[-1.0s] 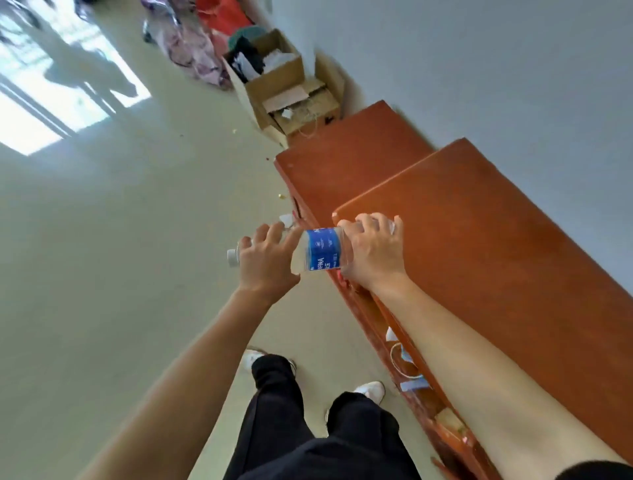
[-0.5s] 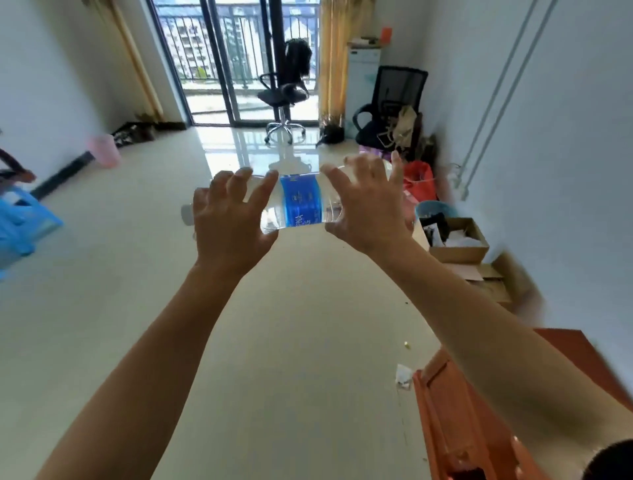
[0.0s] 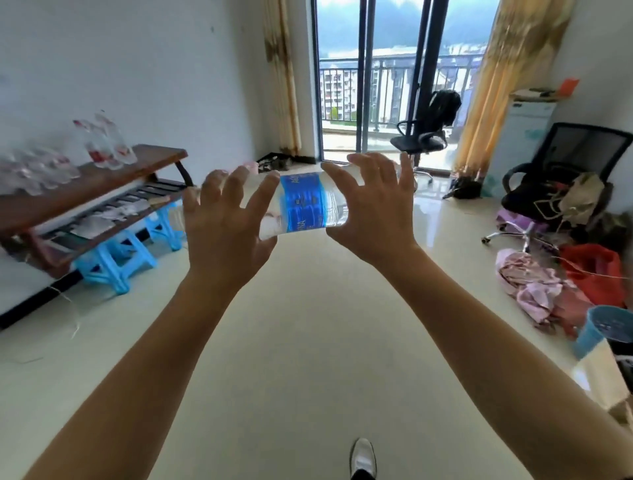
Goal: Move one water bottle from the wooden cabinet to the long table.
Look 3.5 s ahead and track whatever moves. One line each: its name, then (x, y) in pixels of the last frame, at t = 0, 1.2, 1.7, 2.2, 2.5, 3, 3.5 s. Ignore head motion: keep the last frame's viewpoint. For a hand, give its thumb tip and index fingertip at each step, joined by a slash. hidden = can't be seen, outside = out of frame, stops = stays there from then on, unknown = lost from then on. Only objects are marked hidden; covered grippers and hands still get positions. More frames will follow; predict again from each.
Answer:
clear water bottle with blue label: (295, 204) (136, 117) (123, 109) (77, 122) (70, 126) (82, 145) (75, 146)
left hand: (266, 227)/(261, 173) (132, 130)/(121, 104) (124, 118)/(111, 99) (76, 129)/(60, 115) (65, 127)/(34, 120) (60, 135)/(60, 138) (64, 131)/(57, 129)
right hand: (325, 217)/(334, 163) (155, 124)/(149, 100) (137, 115)/(135, 97) (86, 125)/(83, 112) (79, 130)/(83, 122) (87, 149)/(92, 148) (79, 158)/(83, 156)

